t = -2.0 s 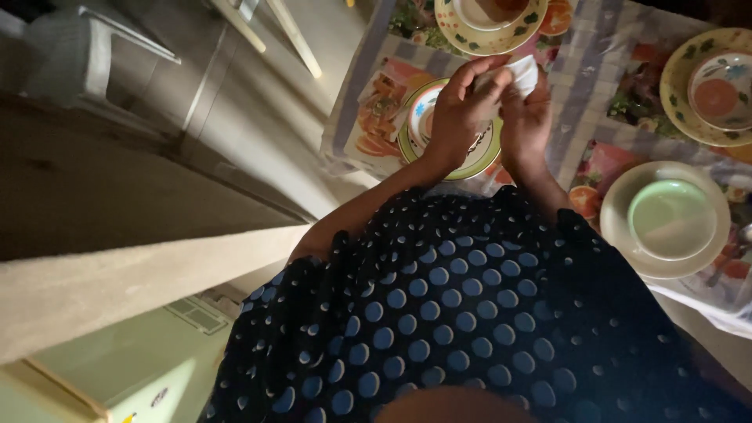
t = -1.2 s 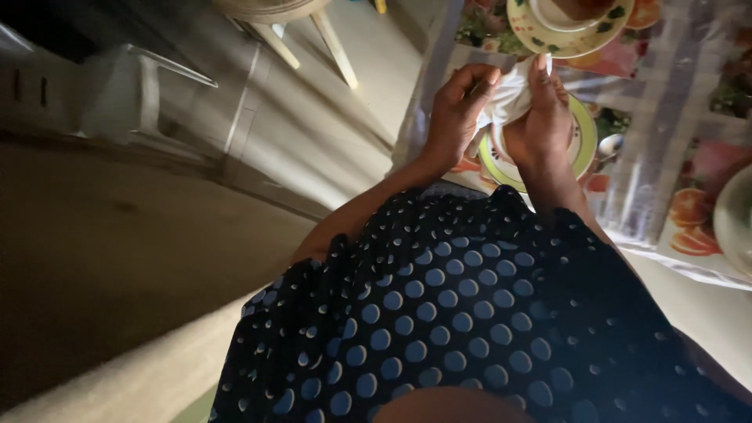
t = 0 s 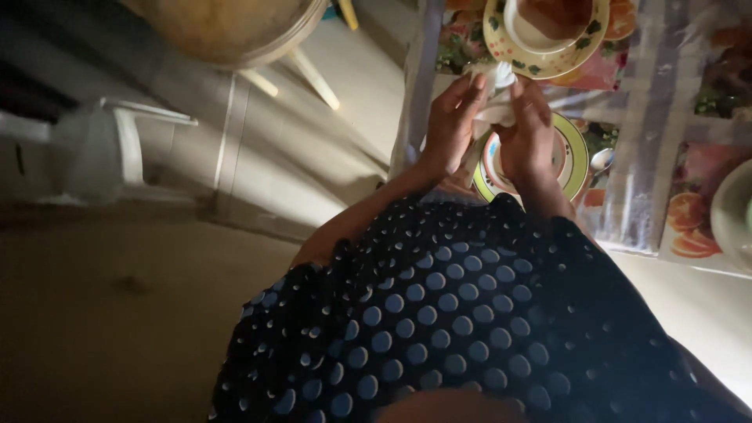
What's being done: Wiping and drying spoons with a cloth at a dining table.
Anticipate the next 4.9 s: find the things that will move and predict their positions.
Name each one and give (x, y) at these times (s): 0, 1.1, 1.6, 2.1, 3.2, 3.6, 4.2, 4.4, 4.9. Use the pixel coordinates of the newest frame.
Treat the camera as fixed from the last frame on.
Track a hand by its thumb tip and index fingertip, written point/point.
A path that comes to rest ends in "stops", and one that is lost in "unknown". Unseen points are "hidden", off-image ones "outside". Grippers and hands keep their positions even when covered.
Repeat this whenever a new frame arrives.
white wiping cloth: (497, 92) (442, 69) (446, 74) (416, 56) outside outside outside (372, 30) (427, 157)
left hand: (479, 83)/(495, 77) (424, 63)/(432, 52) (445, 96)/(442, 68) (408, 63)/(419, 53) outside outside outside (360, 29)/(369, 32) (403, 139)/(411, 139)
right hand: (502, 102)/(506, 78) (450, 76)/(450, 54) (452, 88)/(457, 69) (413, 59)/(417, 40) outside outside outside (358, 26)/(368, 19) (421, 140)/(426, 147)

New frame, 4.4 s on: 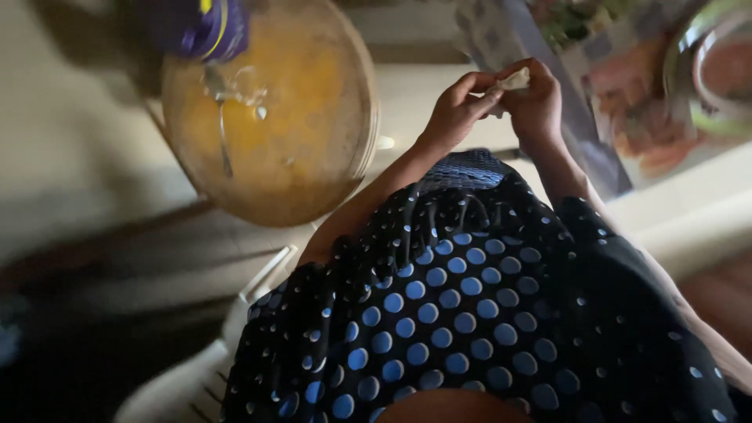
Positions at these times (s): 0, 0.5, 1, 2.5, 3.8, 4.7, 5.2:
white wiping cloth: (511, 82) (634, 146) (675, 158) outside outside outside outside
clear drinking glass: (640, 118) (640, 118) (661, 120) outside outside outside outside
left hand: (499, 92)/(499, 85) (594, 149)/(591, 140) (630, 136)/(633, 110) (736, 54)/(748, 61) (747, 27)/outside outside outside
right hand: (494, 90)/(503, 77) (611, 134)/(621, 136) (662, 145)/(673, 151) outside outside outside outside

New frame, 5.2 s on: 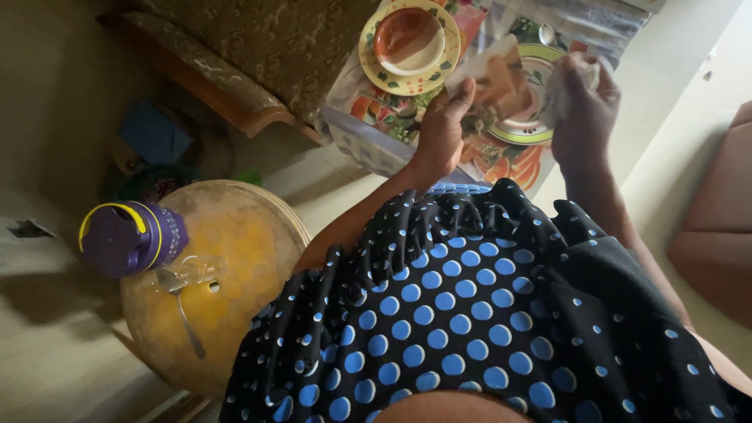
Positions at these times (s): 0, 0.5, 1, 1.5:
white wiping cloth: (566, 88) (498, 117) (506, 100) (476, 132)
clear drinking glass: (493, 85) (480, 76) (475, 87) (480, 89)
left hand: (469, 83)/(488, 82) (454, 85)/(481, 78) (439, 84)/(475, 77) (446, 93)/(476, 95)
right hand: (565, 72)/(566, 66) (477, 107)/(474, 89) (495, 96)/(492, 79) (457, 121)/(458, 97)

